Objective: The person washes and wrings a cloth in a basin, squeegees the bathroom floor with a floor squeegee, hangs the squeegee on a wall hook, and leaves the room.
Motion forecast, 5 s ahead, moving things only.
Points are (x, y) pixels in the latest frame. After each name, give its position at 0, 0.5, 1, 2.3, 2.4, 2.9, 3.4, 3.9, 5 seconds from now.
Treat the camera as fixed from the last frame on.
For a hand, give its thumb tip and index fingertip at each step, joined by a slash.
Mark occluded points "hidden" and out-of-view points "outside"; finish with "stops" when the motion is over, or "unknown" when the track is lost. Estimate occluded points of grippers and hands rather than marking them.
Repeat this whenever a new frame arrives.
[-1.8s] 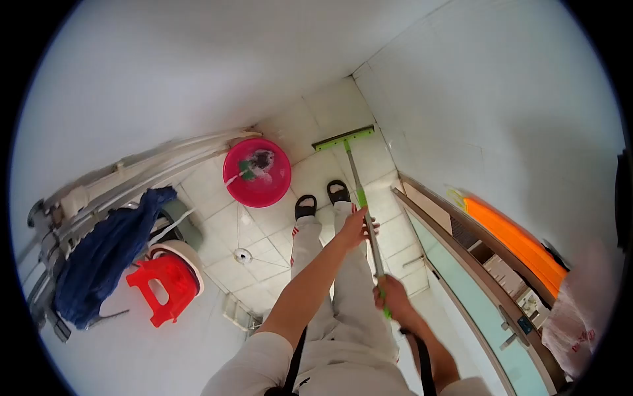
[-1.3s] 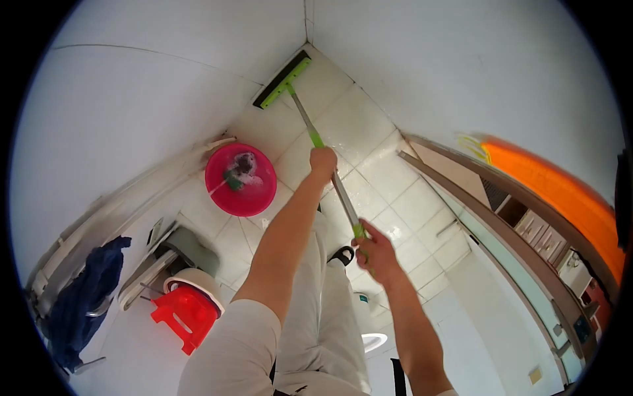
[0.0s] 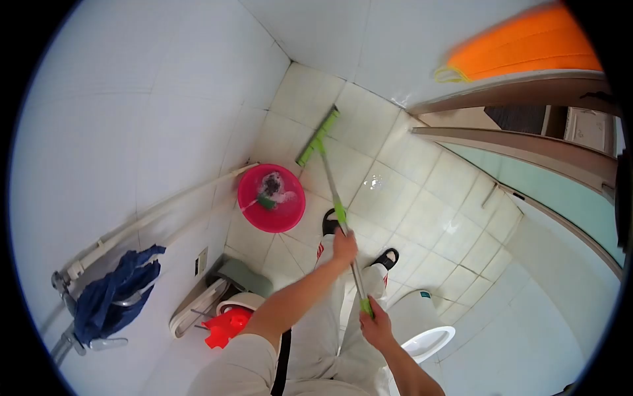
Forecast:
green floor squeegee: (337, 202) (353, 183) (368, 192) (451, 228) (452, 225) (431, 259) (445, 267) (503, 249) (517, 246)
left hand: (349, 225)/(346, 225) (358, 208)/(349, 205) (367, 218)/(359, 213) (433, 239)/(427, 235) (436, 235)/(430, 231) (419, 273)/(414, 266) (432, 279)/(426, 274) (478, 258)/(476, 261) (492, 256)/(491, 258)
right hand: (363, 307)/(367, 289) (351, 288)/(354, 280) (360, 288)/(353, 290) (421, 302)/(416, 305) (422, 296)/(416, 300) (402, 329)/(397, 331) (416, 330)/(414, 328) (485, 299)/(485, 296) (507, 290)/(501, 283)

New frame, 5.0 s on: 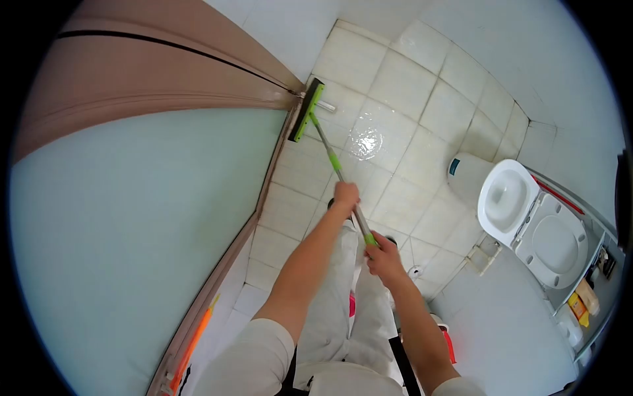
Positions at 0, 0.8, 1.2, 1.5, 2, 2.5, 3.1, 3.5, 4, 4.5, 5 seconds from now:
green floor squeegee: (334, 160) (368, 110) (396, 99) (406, 104) (395, 64) (450, 50) (485, 63) (506, 133) (561, 149) (526, 129) (529, 153)
left hand: (357, 194)/(357, 198) (382, 137)/(383, 142) (400, 128)/(395, 133) (407, 135)/(403, 137) (394, 101)/(391, 104) (438, 84)/(434, 88) (466, 81)/(462, 81) (481, 151)/(474, 146) (547, 149)/(544, 149) (520, 130)/(516, 124) (518, 152)/(514, 150)
right hand: (367, 251)/(368, 235) (407, 192)/(403, 177) (428, 199)/(421, 191) (433, 181)/(428, 183) (439, 129)/(434, 130) (470, 108)/(464, 110) (491, 104)/(482, 102) (521, 177)/(516, 176) (560, 151)/(557, 147) (531, 121)/(529, 115) (534, 147)/(528, 147)

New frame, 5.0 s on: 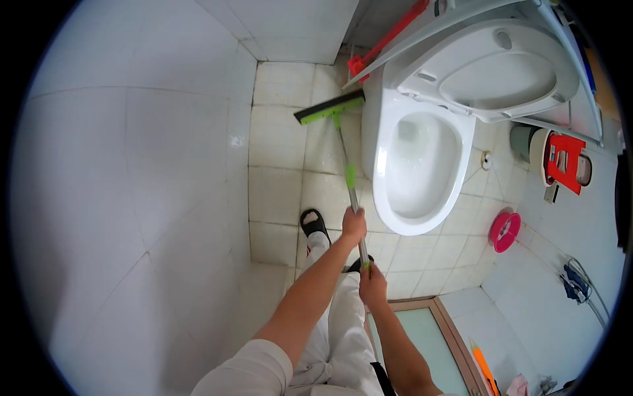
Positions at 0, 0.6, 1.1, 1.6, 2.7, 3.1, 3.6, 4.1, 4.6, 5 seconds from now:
green floor squeegee: (350, 176) (328, 225) (411, 283) (419, 286) (418, 318) (448, 279) (444, 287) (471, 260) (420, 335) (460, 292)
left hand: (362, 209)/(361, 213) (340, 245)/(336, 248) (408, 292)/(408, 296) (407, 282)/(406, 285) (416, 333)/(412, 338) (439, 284)/(437, 291) (437, 300)/(431, 303) (456, 273)/(452, 277) (409, 348)/(404, 350) (445, 303)/(440, 305)
right hand: (363, 270)/(365, 267) (359, 303)/(353, 300) (427, 339)/(426, 339) (454, 325)/(450, 320) (412, 371)/(411, 368) (438, 331)/(439, 326) (426, 346)/(424, 340) (450, 316)/(447, 311) (413, 376)/(407, 378) (447, 335)/(442, 337)

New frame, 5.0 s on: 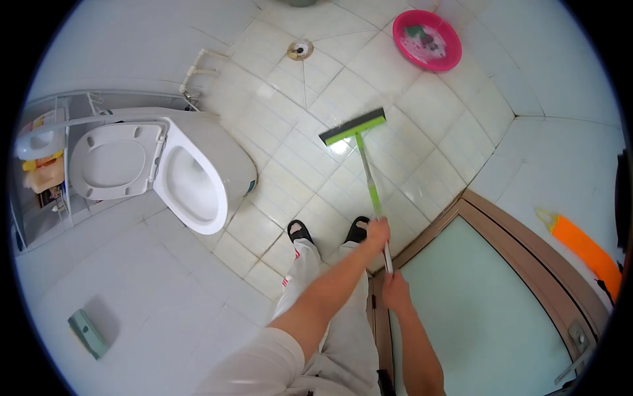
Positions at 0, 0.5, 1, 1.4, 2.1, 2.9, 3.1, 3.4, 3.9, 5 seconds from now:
green floor squeegee: (373, 193) (433, 214) (438, 109) (364, 75) outside outside outside outside outside (245, 38)
left hand: (386, 220)/(385, 228) (404, 238)/(399, 244) (302, 168)/(304, 173) (294, 155)/(296, 160) (270, 144)/(271, 150) (267, 161)/(271, 166) (272, 177)/(275, 183) (261, 172)/(266, 177) (231, 195)/(236, 198) (226, 199)/(231, 202)
right hand: (388, 275)/(389, 280) (437, 300)/(434, 306) (474, 186)/(478, 204) (418, 140)/(431, 152) (407, 3)/(412, 7) (383, 27)/(388, 28) (410, 20)/(413, 19) (380, 32)/(387, 28) (247, 1)/(249, 6) (269, 66)/(267, 82)

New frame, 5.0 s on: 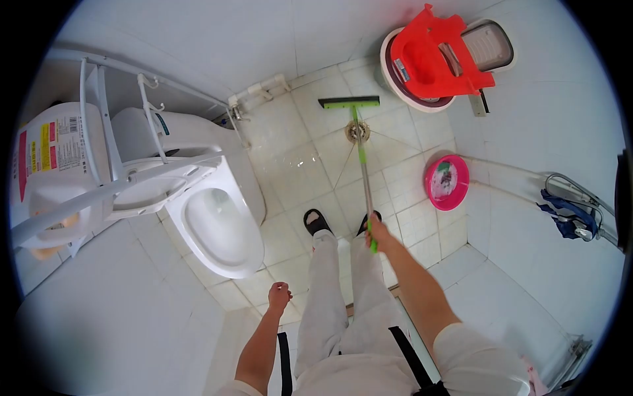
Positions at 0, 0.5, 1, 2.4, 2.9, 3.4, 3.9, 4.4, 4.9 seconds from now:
green floor squeegee: (362, 155) (313, 145) (311, 174) (338, 192) (338, 192) (399, 172) (352, 236) (404, 189) (381, 260)
left hand: (286, 284)/(286, 285) (290, 287)/(289, 287) (291, 290)/(290, 290) (353, 206)/(354, 211) (351, 202)/(353, 204) (413, 190)/(412, 193) (360, 254)/(358, 254) (409, 201)/(411, 203) (385, 278)/(387, 285)
right hand: (373, 215)/(367, 228) (344, 203)/(343, 216) (350, 231)/(351, 245) (380, 252)/(377, 243) (394, 224)/(389, 222) (448, 228)/(441, 225) (398, 251)/(395, 253) (453, 232)/(446, 230) (404, 333)/(400, 327)

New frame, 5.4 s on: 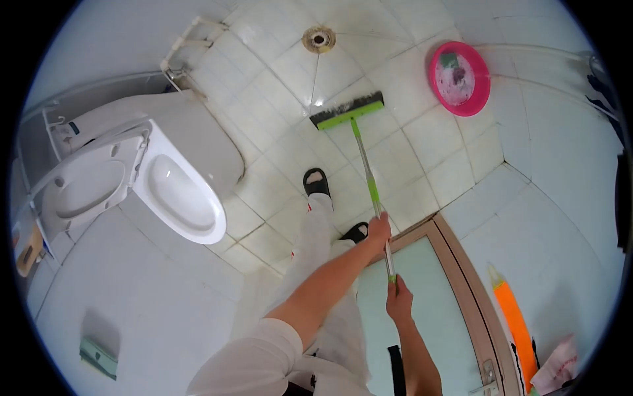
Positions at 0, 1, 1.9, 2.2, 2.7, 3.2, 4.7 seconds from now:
green floor squeegee: (372, 188) (462, 106) outside (336, 31) outside (316, 20) (393, 44)
left hand: (385, 211)/(387, 223) (331, 213)/(330, 215) (296, 246)/(296, 245) (273, 253)/(275, 253) (260, 258)/(264, 257) (267, 261)/(271, 261) (299, 249)/(300, 249)
right hand: (392, 284)/(396, 276) (518, 200)/(519, 198) (458, 88)/(459, 73) (398, 122)/(403, 107) outside (428, 70)/(425, 56) (504, 78)/(507, 80)

